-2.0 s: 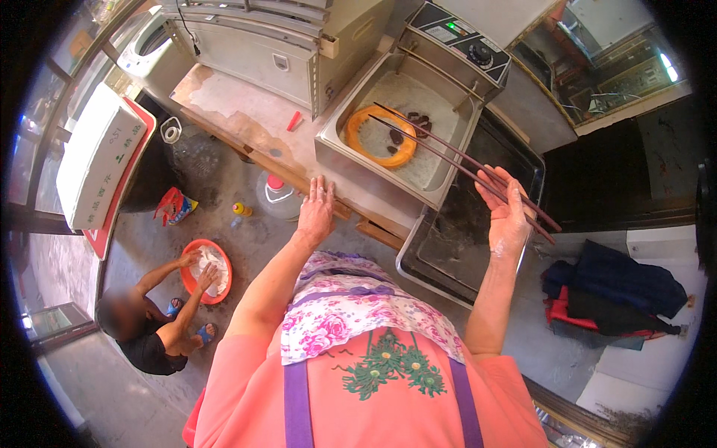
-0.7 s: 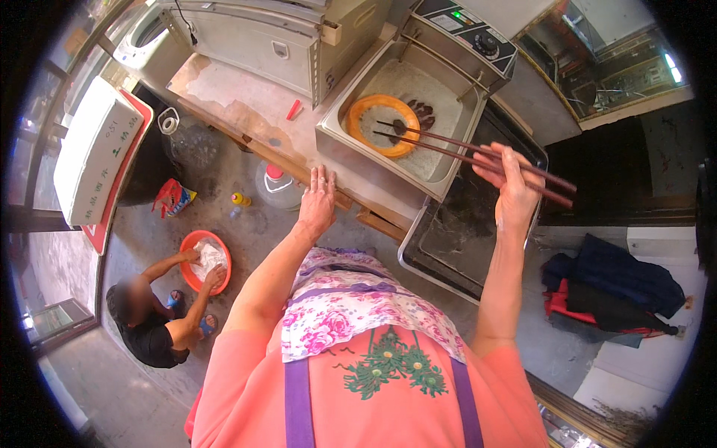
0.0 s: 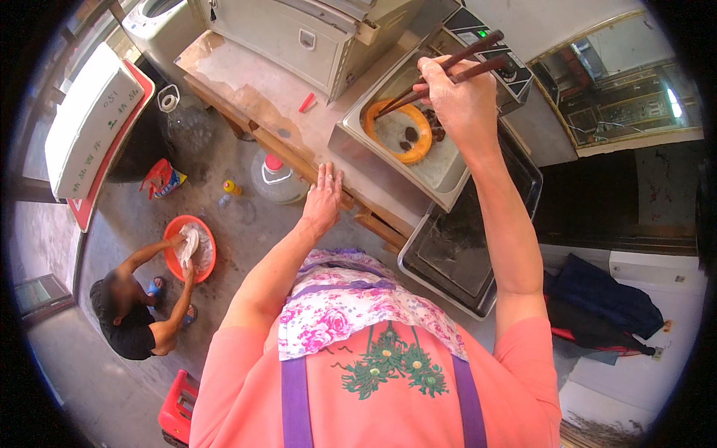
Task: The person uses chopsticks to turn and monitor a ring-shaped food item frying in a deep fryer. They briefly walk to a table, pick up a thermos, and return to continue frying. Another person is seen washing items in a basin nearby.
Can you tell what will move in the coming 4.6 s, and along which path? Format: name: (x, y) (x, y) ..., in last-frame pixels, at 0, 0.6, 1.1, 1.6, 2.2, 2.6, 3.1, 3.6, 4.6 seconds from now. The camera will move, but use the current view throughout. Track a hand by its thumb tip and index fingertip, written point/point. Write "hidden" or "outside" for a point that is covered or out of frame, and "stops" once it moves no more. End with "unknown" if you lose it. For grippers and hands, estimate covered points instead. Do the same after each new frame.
pair of long brown chopsticks: (440, 80) (483, 115) (511, 123) (517, 139) (522, 149) (525, 152) (528, 152) (531, 155) (529, 162)
golden fried dough ring: (398, 132) (404, 132) (414, 135) (435, 150) (433, 154) (433, 150) (432, 150) (436, 147) (430, 152)
right hand: (424, 66)/(426, 71) (496, 93)/(488, 95) (514, 100)/(507, 107) (515, 120)/(511, 127) (529, 128)/(521, 136) (529, 135)/(524, 141) (536, 134)/(529, 138) (533, 138)/(525, 141) (535, 143)/(528, 147)

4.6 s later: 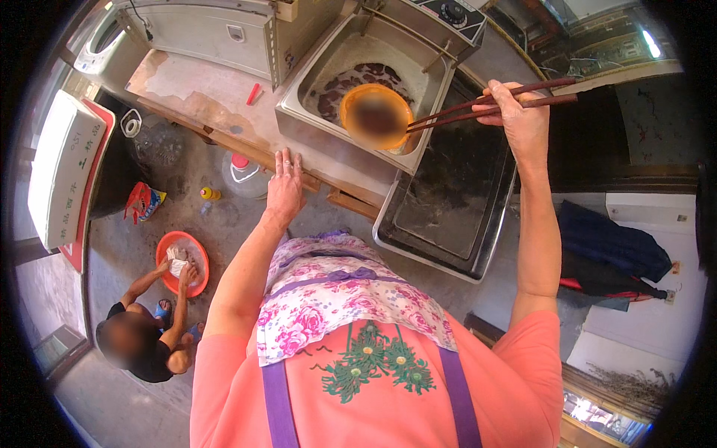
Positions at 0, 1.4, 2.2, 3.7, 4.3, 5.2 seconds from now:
pair of long brown chopsticks: (491, 105) (494, 85) (487, 76) (475, 74) (477, 81) (479, 75)
golden fried dough ring: (376, 115) (386, 97) (388, 88) (378, 117) (379, 106) (381, 105)
right hand: (493, 83)/(487, 90) (493, 64)/(486, 69) (485, 56)/(481, 62) (478, 52)/(474, 60) (478, 58)/(474, 67) (484, 52)/(479, 60)

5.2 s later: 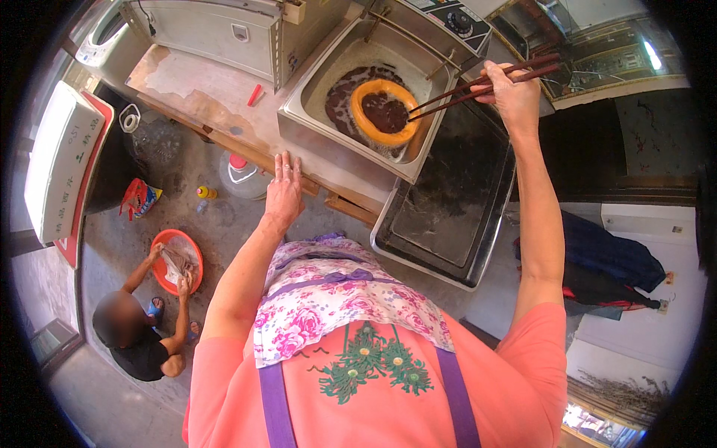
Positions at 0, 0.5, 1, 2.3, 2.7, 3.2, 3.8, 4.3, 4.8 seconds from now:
pair of long brown chopsticks: (484, 86) (485, 85) (486, 80) (444, 124) (474, 152) (499, 127) (461, 122) (483, 108) (487, 108)
golden fried dough ring: (384, 112) (389, 101) (392, 97) (371, 92) (373, 108) (362, 106) (361, 105) (376, 118) (381, 120)
right hand: (490, 64)/(485, 71) (490, 64)/(484, 70) (489, 59)/(485, 68) (482, 135)/(472, 133) (515, 158)/(505, 157) (548, 121)/(533, 120) (465, 103)/(455, 106) (489, 85)/(483, 92) (492, 86)/(487, 93)

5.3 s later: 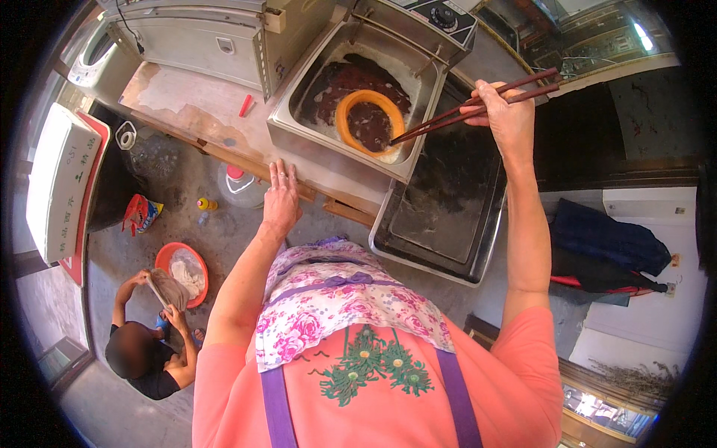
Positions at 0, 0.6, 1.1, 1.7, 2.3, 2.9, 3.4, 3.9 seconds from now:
pair of long brown chopsticks: (475, 108) (463, 89) (466, 91) (468, 82) (477, 93) stops
right hand: (480, 83)/(475, 92) (462, 64)/(459, 78) (466, 62)/(463, 75) (462, 60)/(460, 68) (480, 70)/(477, 77) stops

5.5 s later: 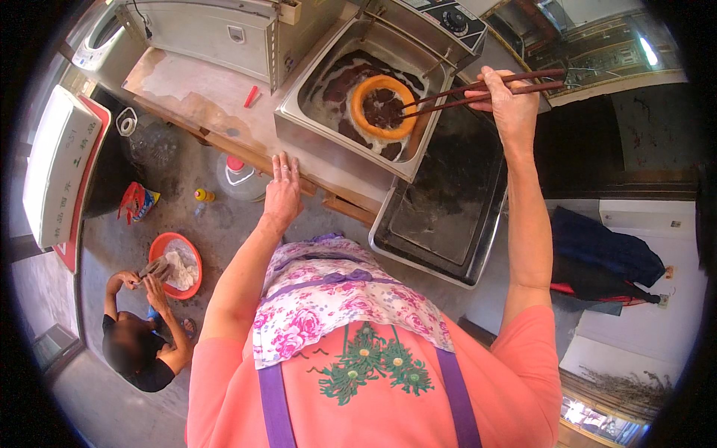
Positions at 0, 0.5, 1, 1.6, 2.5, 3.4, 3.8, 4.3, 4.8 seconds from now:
pair of long brown chopsticks: (483, 92) (482, 89) (493, 117) (464, 178) (456, 165) (444, 170) stops
golden fried dough ring: (383, 106) (383, 106) (386, 99) (387, 94) (373, 91) (367, 86) (365, 84) stops
right hand: (487, 70)/(481, 77) (487, 67)/(482, 73) (523, 104)/(510, 109) (517, 181)/(502, 177) (496, 203)/(485, 199) (486, 206)/(474, 202) stops

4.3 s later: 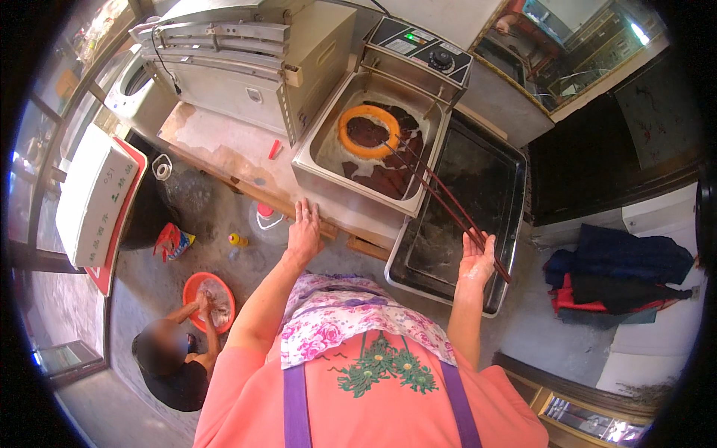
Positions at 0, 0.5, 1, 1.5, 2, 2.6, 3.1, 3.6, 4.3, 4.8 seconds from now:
pair of long brown chopsticks: (448, 205) (447, 204) (448, 203) (450, 207) (458, 211) stops
right hand: (494, 236)/(483, 233) (494, 236)/(483, 233) (493, 235)/(482, 233) (492, 234)/(482, 232) (502, 233)/(491, 230) (511, 228)/(498, 223) (509, 229)/(496, 225) (506, 229)/(494, 225) (514, 225)/(498, 218) (512, 223)/(497, 218)

